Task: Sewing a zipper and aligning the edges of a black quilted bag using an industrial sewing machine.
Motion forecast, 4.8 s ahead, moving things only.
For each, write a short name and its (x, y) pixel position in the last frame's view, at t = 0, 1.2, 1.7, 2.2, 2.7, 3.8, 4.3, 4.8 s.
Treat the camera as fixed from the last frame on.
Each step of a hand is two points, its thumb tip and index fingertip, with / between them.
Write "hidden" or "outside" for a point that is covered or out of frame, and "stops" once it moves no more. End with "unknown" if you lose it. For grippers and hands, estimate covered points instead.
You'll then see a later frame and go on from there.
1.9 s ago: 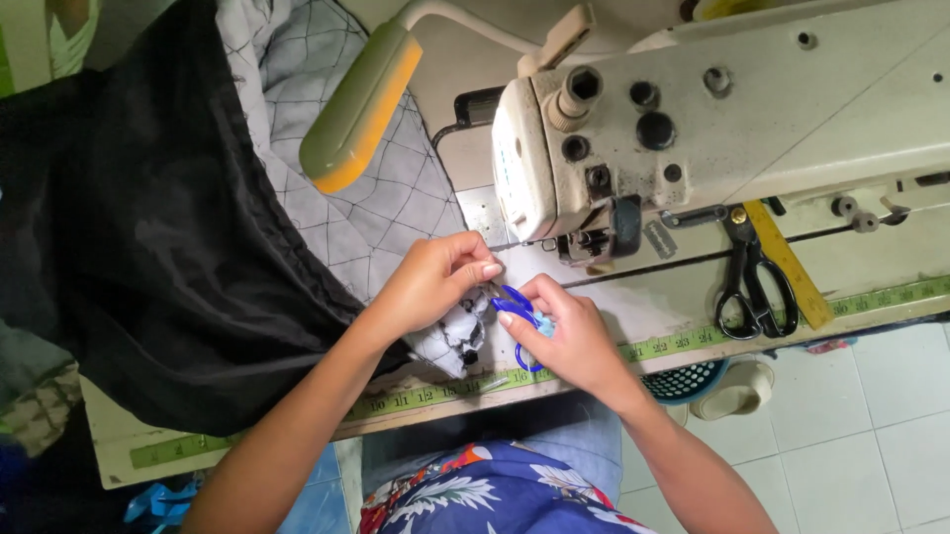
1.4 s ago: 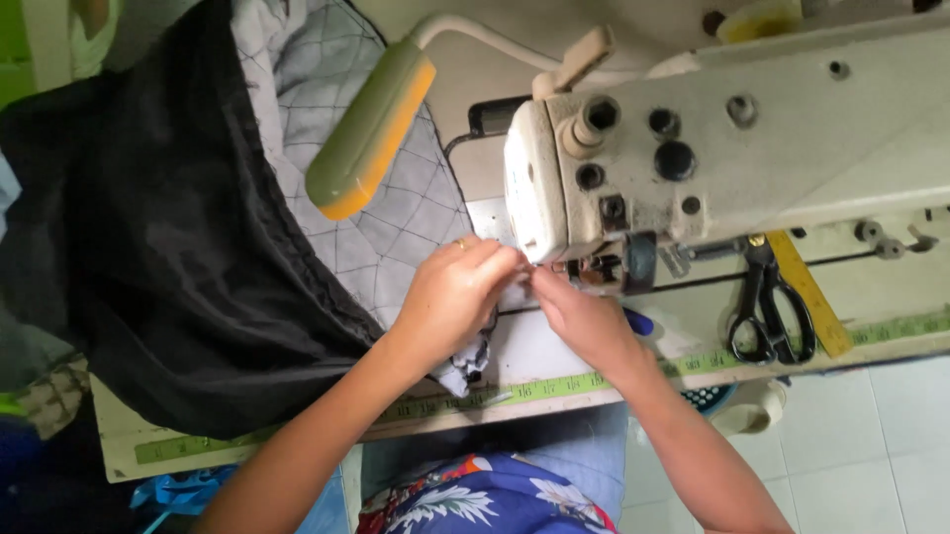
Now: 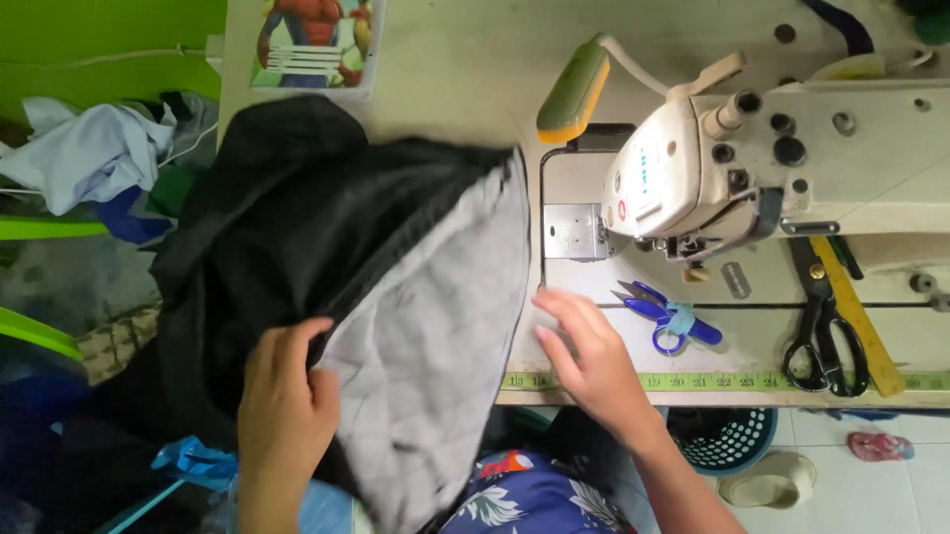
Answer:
black quilted bag with grey lining: (334, 297) (335, 321) (327, 311) (327, 311) (338, 330) (409, 348) (373, 380) (323, 364)
blue thread snips: (671, 319) (568, 295) (647, 323) (686, 353) stops
left hand: (316, 371)/(330, 322) (510, 211)/(519, 209) (535, 269)/(540, 267) (535, 429)/(561, 390) (190, 325)/(177, 320) (306, 408)/(301, 353) (212, 473)/(197, 423) (228, 438)/(269, 411)
right hand: (538, 335)/(533, 304) (535, 290)/(557, 265) (615, 320)/(642, 294) (685, 443)/(678, 444) (637, 457)/(628, 429) (500, 382)/(525, 339) (434, 288)/(429, 263) (460, 342)/(494, 270)

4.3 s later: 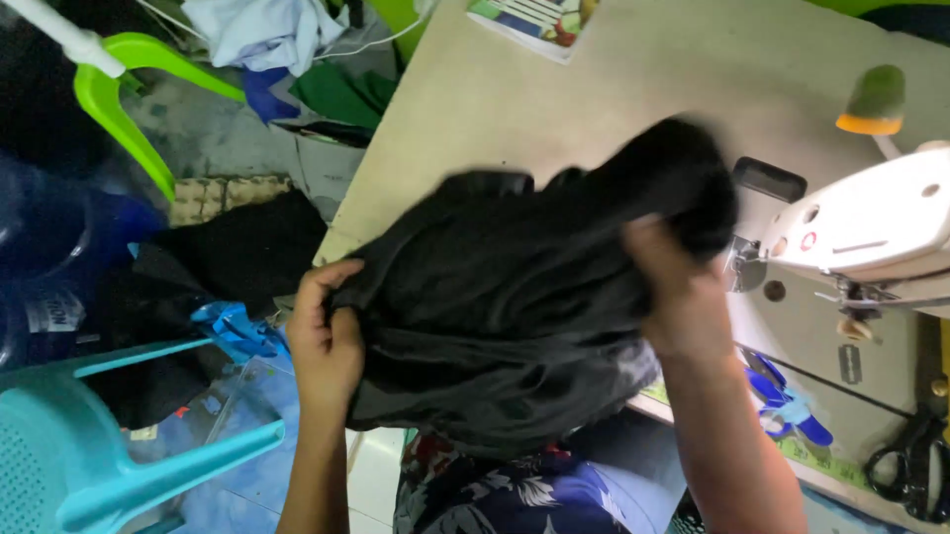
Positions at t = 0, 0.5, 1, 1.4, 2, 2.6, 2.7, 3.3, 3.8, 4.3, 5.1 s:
black quilted bag with grey lining: (512, 297) (459, 268) (492, 249) (543, 241) (495, 237) (520, 287) (495, 290) (526, 300) (525, 313) (535, 309) (549, 288)
left hand: (349, 315)/(362, 264) (381, 289)/(404, 287) (276, 225)/(278, 222) (347, 153)/(331, 107) (453, 229)/(429, 191) (416, 198)/(433, 204) (408, 147)/(395, 175) (514, 246)/(498, 210) (448, 119)/(447, 81) (484, 234)/(481, 226) (560, 177)/(556, 183)
right hand: (635, 228)/(631, 207) (602, 296)/(671, 242) (719, 330)/(760, 291) (718, 367)/(722, 343) (601, 285)/(593, 268) (523, 309)/(544, 309) (612, 286)/(607, 303) (614, 274)/(585, 259) (648, 291)/(633, 308) (645, 312)/(629, 320) (596, 325)/(602, 325)

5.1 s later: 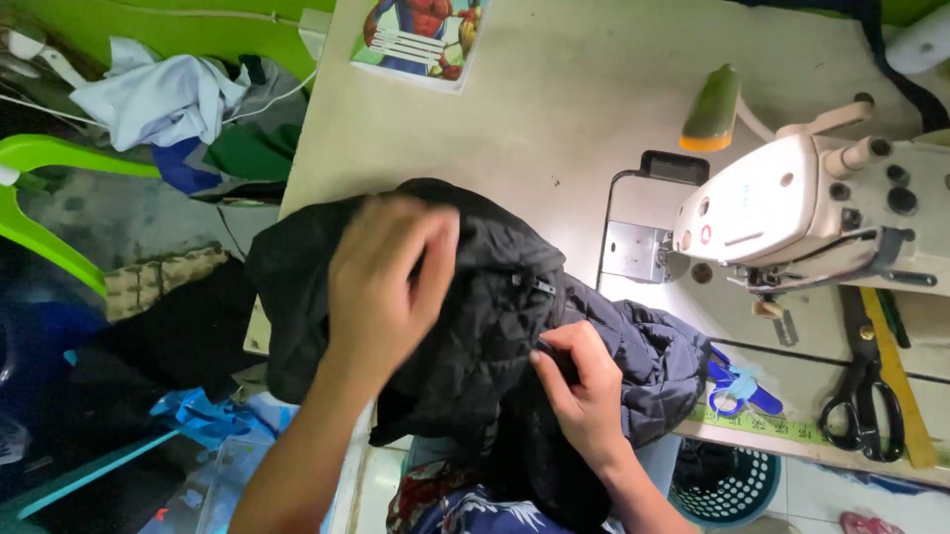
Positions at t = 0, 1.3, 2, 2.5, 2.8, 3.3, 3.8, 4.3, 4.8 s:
black quilted bag with grey lining: (482, 326) (477, 328) (496, 323) (506, 324) (505, 317) stops
left hand: (448, 232)/(449, 237) (442, 313)/(450, 296) (545, 374)/(545, 356) (560, 388)/(565, 375) (543, 378)/(552, 371) (538, 382)/(549, 381) (537, 391)/(547, 395) (540, 388)/(549, 391) (546, 376)/(546, 377)
right hand: (537, 351)/(543, 349) (598, 376)/(593, 345) (629, 368)/(613, 341) (632, 389)/(622, 359) (611, 394)/(611, 363) (572, 392)/(592, 370) (590, 388)/(605, 376) (596, 379)/(588, 365) (579, 389)/(585, 376)

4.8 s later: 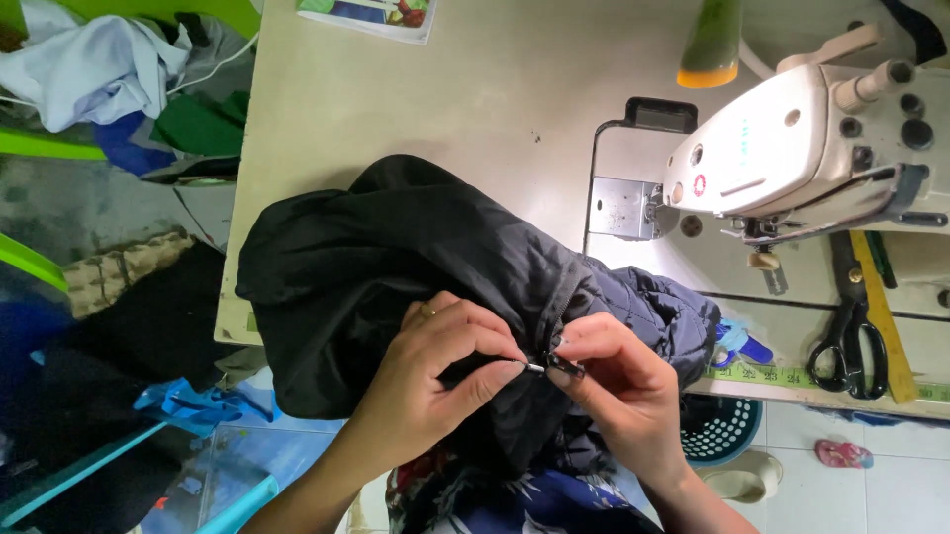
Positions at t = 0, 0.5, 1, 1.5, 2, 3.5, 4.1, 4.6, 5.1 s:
black quilted bag with grey lining: (468, 297) (465, 290) (468, 288) (462, 288) (465, 297) (521, 364) (423, 306) (423, 357) (445, 348)
left hand: (518, 367)/(519, 367) (522, 353)/(514, 363) (530, 353)/(523, 355) (529, 348)/(540, 347) (522, 364)/(528, 357) (434, 507)/(358, 490) (361, 377)/(359, 333) (223, 332)/(224, 301) (305, 248)/(292, 234)
right hand: (557, 372)/(562, 359) (560, 371)/(561, 360) (562, 374)/(553, 364) (563, 354)/(568, 336) (530, 381)/(531, 384) (764, 497)/(708, 426) (600, 408)/(617, 356) (557, 406)/(541, 374) (596, 317)/(600, 282)

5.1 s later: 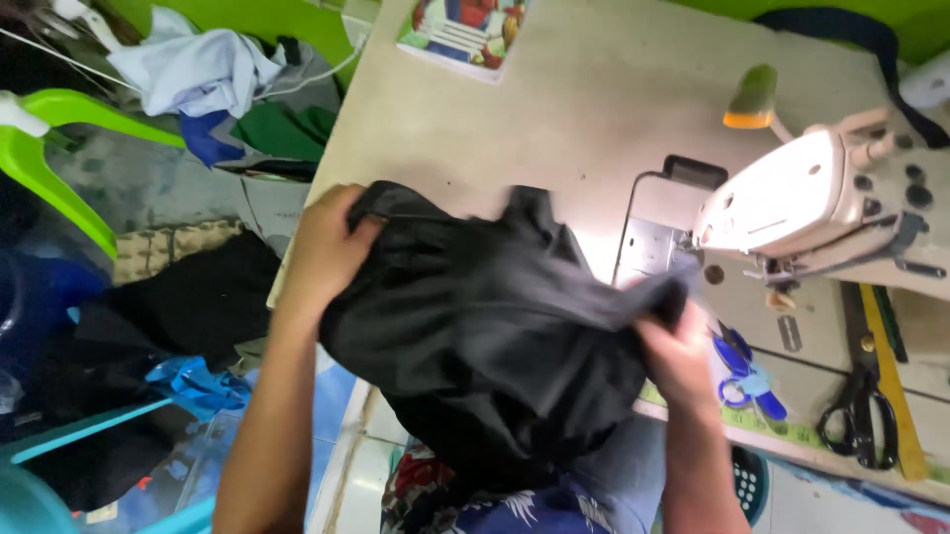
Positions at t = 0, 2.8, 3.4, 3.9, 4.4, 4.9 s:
black quilted bag with grey lining: (490, 326) outside (450, 149) (443, 161) (430, 166) (414, 163)
left hand: (387, 215)/(378, 203) (13, 45)/outside (387, 269)/(389, 226) (556, 292)/(543, 273) (513, 289)/(509, 288) (470, 264)/(463, 271)
right hand: (628, 323)/(636, 292) (696, 220)/(666, 210) (608, 301)/(617, 260) (572, 311)/(575, 291) (575, 310)/(578, 302) (581, 307)/(583, 307)

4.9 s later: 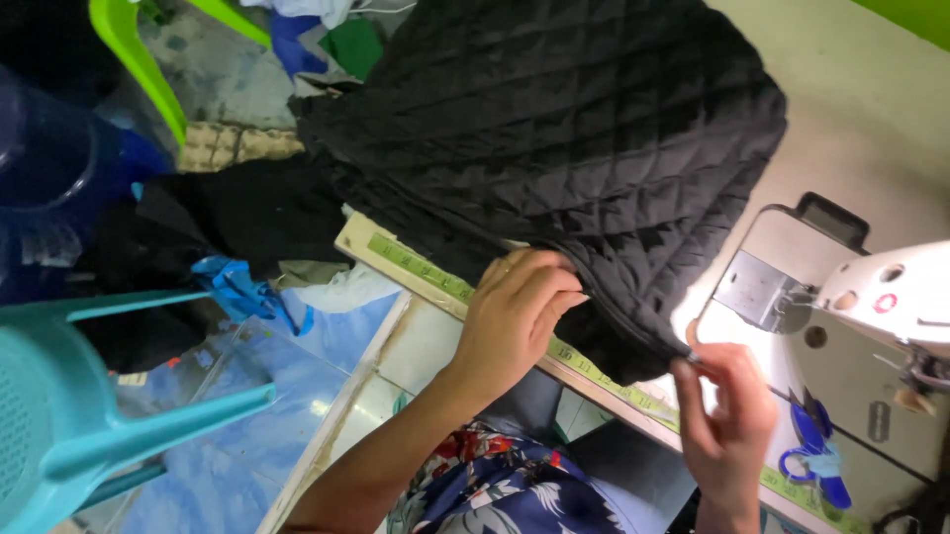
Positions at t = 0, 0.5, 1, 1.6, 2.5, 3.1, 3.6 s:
black quilted bag with grey lining: (542, 156) (564, 167) (571, 164) (568, 165) (574, 177) (585, 209) (602, 215)
left hand: (582, 292)/(569, 297) (617, 326)/(615, 300) (638, 316)/(645, 317) (624, 315)/(630, 305) (699, 396)/(706, 389) (456, 251)/(457, 259) (350, 211)/(350, 208)
right hand: (680, 364)/(683, 365) (726, 363)/(731, 371) (636, 327)/(645, 320) (733, 362)/(748, 361) (693, 415)/(717, 405) (750, 412)/(747, 422) (786, 419)/(790, 423)

